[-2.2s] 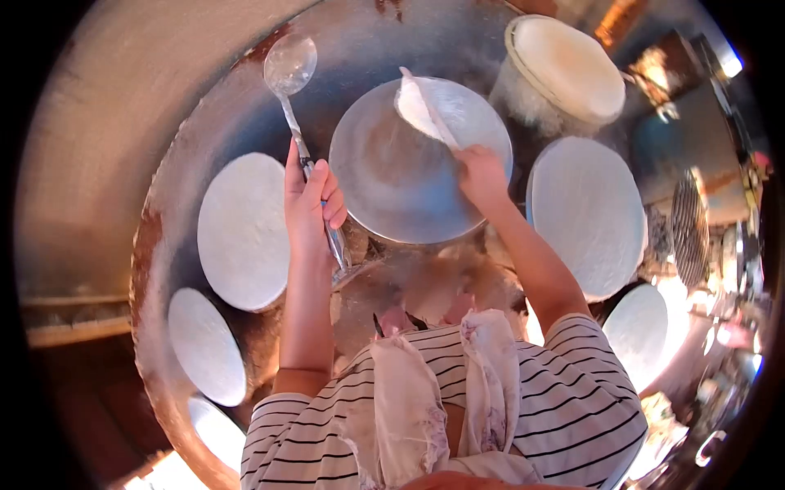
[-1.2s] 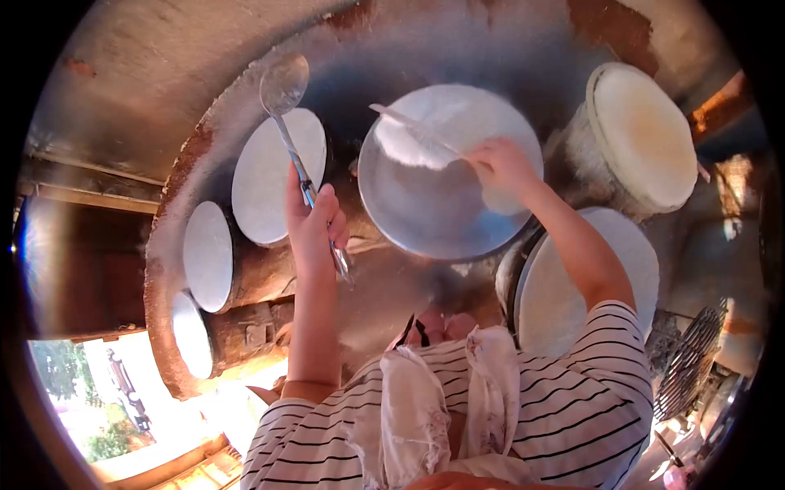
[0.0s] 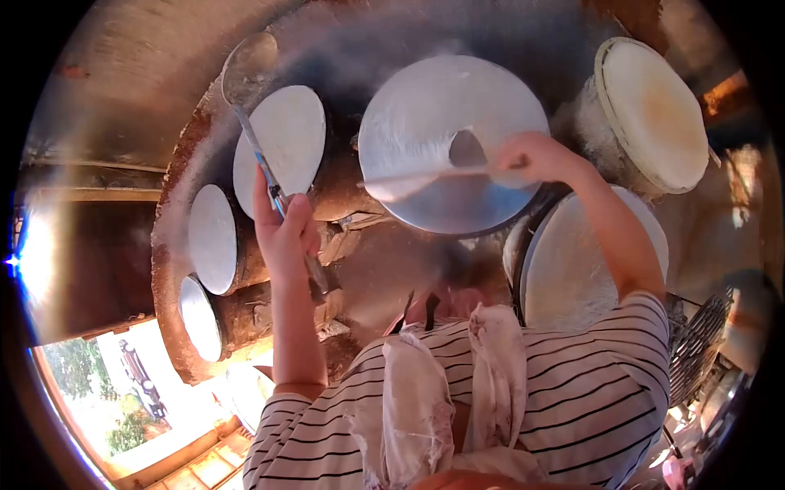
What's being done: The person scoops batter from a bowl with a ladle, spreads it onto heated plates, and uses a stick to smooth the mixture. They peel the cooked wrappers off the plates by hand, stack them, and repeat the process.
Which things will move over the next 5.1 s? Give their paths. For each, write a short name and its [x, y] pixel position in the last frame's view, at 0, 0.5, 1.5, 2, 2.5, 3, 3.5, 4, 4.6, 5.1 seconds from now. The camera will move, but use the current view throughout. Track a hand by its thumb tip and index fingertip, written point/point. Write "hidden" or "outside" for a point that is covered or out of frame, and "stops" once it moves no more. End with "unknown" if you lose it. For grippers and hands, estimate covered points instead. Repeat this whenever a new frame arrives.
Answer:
metal ladle: [259, 153] [337, 161] [167, 276] [211, 250] [371, 216] [396, 170] [378, 184] [393, 236] [205, 300] [240, 406]
flat wooden spreading stick: [442, 175] [488, 177] [436, 226] [490, 220] [525, 173] [528, 215] [500, 218] [438, 237] [479, 224] [269, 323]
left hand: [299, 196]/[266, 163] [373, 175]/[345, 134] [201, 276]/[185, 236] [255, 266]/[236, 213] [389, 251]/[375, 185] [399, 201]/[407, 151] [385, 175]/[387, 163] [411, 215]/[400, 229] [218, 300]/[227, 320] [239, 401]/[241, 406]
right hand: [514, 172]/[501, 167] [534, 214]/[522, 204] [414, 264]/[418, 253] [485, 275]/[492, 259] [520, 221]/[529, 203] [501, 272]/[513, 255] [499, 253]/[502, 236] [435, 282]/[440, 265] [481, 272]/[487, 258] [296, 353]/[292, 339]

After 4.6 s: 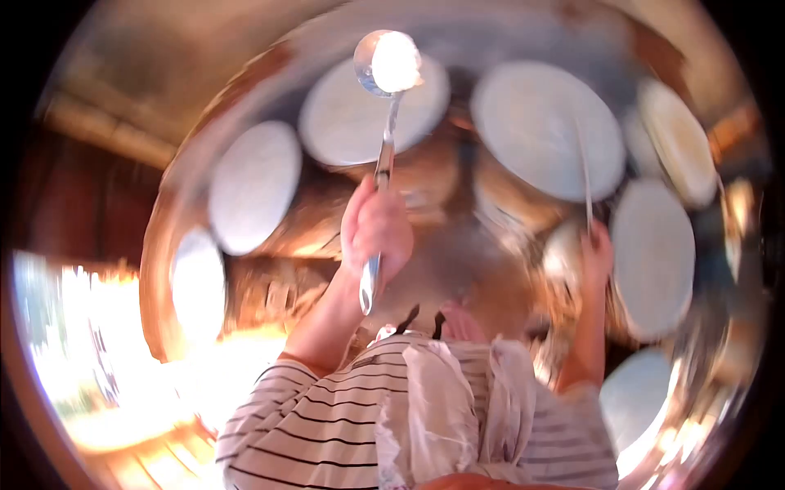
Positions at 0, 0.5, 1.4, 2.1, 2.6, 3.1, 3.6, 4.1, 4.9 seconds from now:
metal ladle: [388, 145] [234, 401] [261, 369] stops
flat wooden spreading stick: [586, 190] [322, 286] [208, 266] [173, 234] hidden hidden hidden [102, 321] [183, 182]
thin round wrapper: [199, 288] [199, 288] [199, 288] [199, 288] [213, 285] [175, 282] [163, 295] [137, 327] [247, 261]
left hand: [363, 177]/[359, 216] [232, 394]/[234, 401] [148, 384]/[140, 359] [141, 328]/[136, 309] [137, 311]/[132, 294] [139, 307]/[132, 289] [146, 339]/[134, 322] [130, 455]/[114, 446] [273, 288]/[273, 283]
right hand: [584, 234]/[589, 221] [354, 327]/[352, 309] [237, 282]/[232, 271] [177, 238]/[178, 230] [183, 246]/[176, 244] [155, 244]/[152, 241] [144, 259]/[145, 253] [125, 287]/[123, 285] [243, 222]/[241, 188]

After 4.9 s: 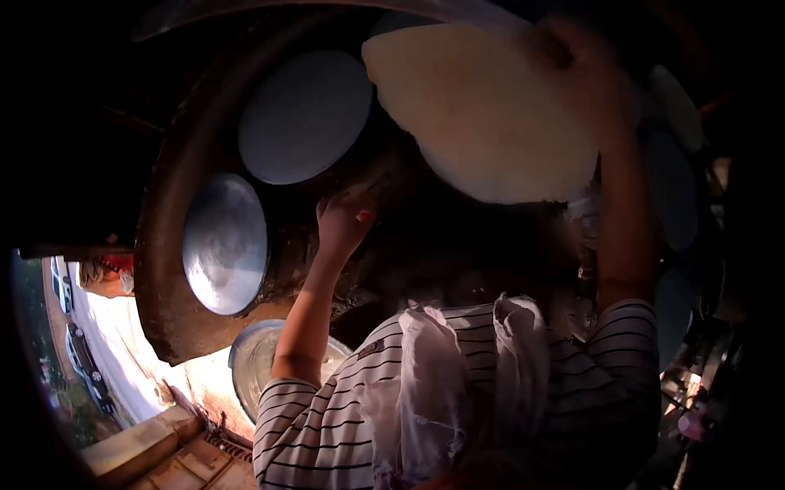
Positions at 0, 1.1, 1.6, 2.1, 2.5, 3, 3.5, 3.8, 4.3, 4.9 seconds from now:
metal ladle: [311, 341] [311, 341] [311, 341] [311, 341] [311, 341] [311, 341] [311, 341] [311, 341] [321, 377] [314, 396]
flat wooden spreading stick: [392, 5] [713, 196] [714, 194] [755, 227] [751, 163] [716, 151] [692, 124] [541, 130] [300, 345] [316, 372]
thin round wrapper: [491, 113] [667, 203] [676, 203] [726, 174] [734, 113] [693, 115] [679, 107] [679, 107] hidden hidden
left hand: [371, 213]/[368, 207] [678, 154]/[676, 150] [684, 157]/[682, 154] [725, 139]/[723, 134] [728, 91]/[728, 88] [676, 108]/[680, 108] [590, 157]/[587, 142] [385, 301]/[362, 309] [342, 379]/[327, 384] [322, 395]/[318, 390]
right hand: [534, 59]/[538, 30] [704, 226]/[705, 227] [706, 227]/[706, 226] [736, 227]/[740, 229] [746, 153]/[747, 155] [702, 154]/[702, 151] [675, 152]/[671, 149] [569, 206]/[566, 205] [335, 316]/[320, 319] [339, 371]/[334, 363]

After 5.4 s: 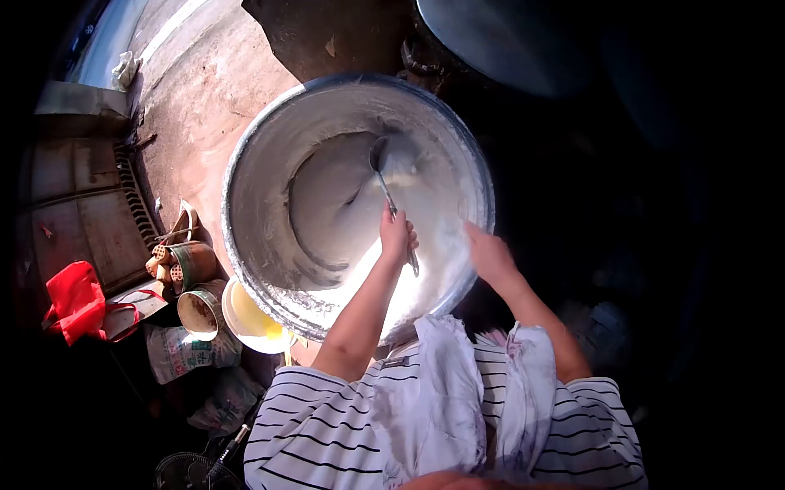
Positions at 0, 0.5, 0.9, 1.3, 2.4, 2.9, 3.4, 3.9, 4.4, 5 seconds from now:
metal ladle: [389, 200] [388, 222] [394, 204] [435, 232] outside [437, 471] [513, 388] [678, 428] [655, 437] [664, 399]
flat wooden spreading stick: [448, 208] [476, 259] [438, 240] [464, 255] [582, 363] [577, 294] [558, 318] [658, 408] [619, 423] [641, 407]
left hand: [404, 214]/[391, 197] [400, 212]/[395, 211] [405, 208]/[396, 195] [430, 220]/[426, 240] [354, 463]/outside [349, 383]/[339, 439] [444, 340]/[422, 384] [666, 391]/[669, 402] [657, 417]/[657, 416] [656, 392]/[657, 395]
right hand: [475, 238]/[468, 223] [486, 269]/[477, 250] [444, 256]/[444, 234] [477, 281]/[471, 253] [600, 401]/[596, 366] [590, 363]/[577, 327] [562, 364]/[555, 340] [628, 436]/[639, 418] [605, 423]/[605, 422] [635, 395]/[636, 401]

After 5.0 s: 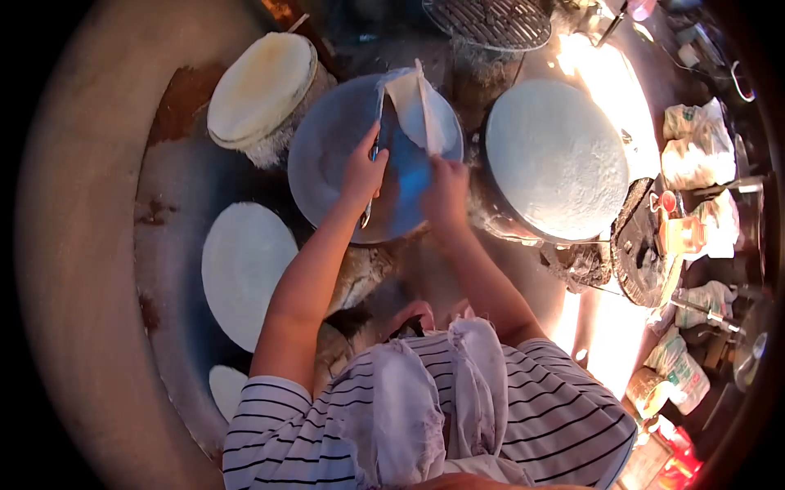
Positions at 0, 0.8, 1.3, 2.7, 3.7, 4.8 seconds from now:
metal ladle: [375, 141] [288, 170] [281, 197] [397, 261] [318, 290] [299, 333]
flat wooden spreading stick: [428, 122] [401, 130] [353, 128] [370, 160] [458, 174] [427, 183]
left hand: [385, 152]/[377, 124] [297, 193]/[288, 166] [299, 215]/[280, 196] [430, 302]/[392, 275] [350, 314]/[312, 287] [330, 360]/[295, 326]
right hand: [442, 190]/[442, 164] [421, 188]/[412, 170] [397, 169]/[381, 158] [427, 125]/[416, 127] [508, 194]/[493, 182] [456, 228]/[451, 212]

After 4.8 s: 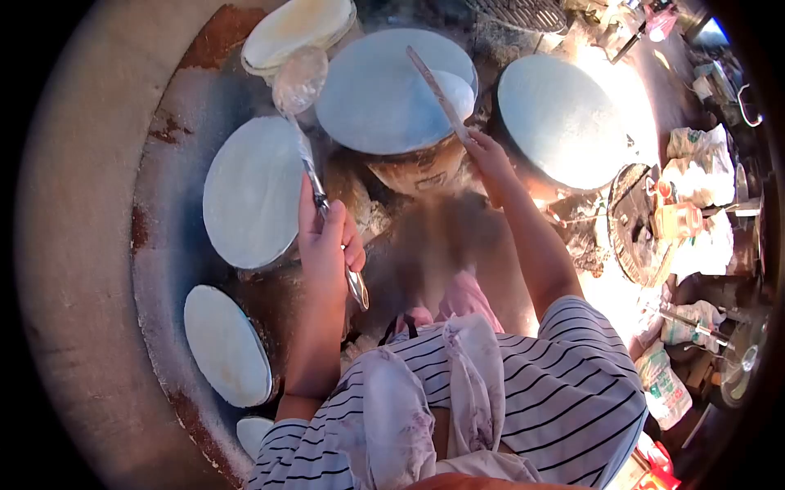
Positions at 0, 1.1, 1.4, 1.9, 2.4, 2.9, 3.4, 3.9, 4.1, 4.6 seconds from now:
metal ladle: [312, 175] [432, 87] [471, 126] [461, 214] outside outside outside outside outside outside
flat wooden spreading stick: [445, 104] [484, 103] [466, 133] [426, 329] [383, 467] outside outside outside outside outside
left hand: [337, 204]/[307, 176] [425, 78]/[430, 91] [466, 118]/[472, 131] [439, 215]/[467, 239] outside outside outside outside outside outside
right hand: [467, 146]/[463, 136] [520, 120]/[509, 110] [485, 151]/[476, 143] [506, 144]/[491, 140] [416, 445]/[400, 450] [374, 486]/[362, 488] outside outside outside outside

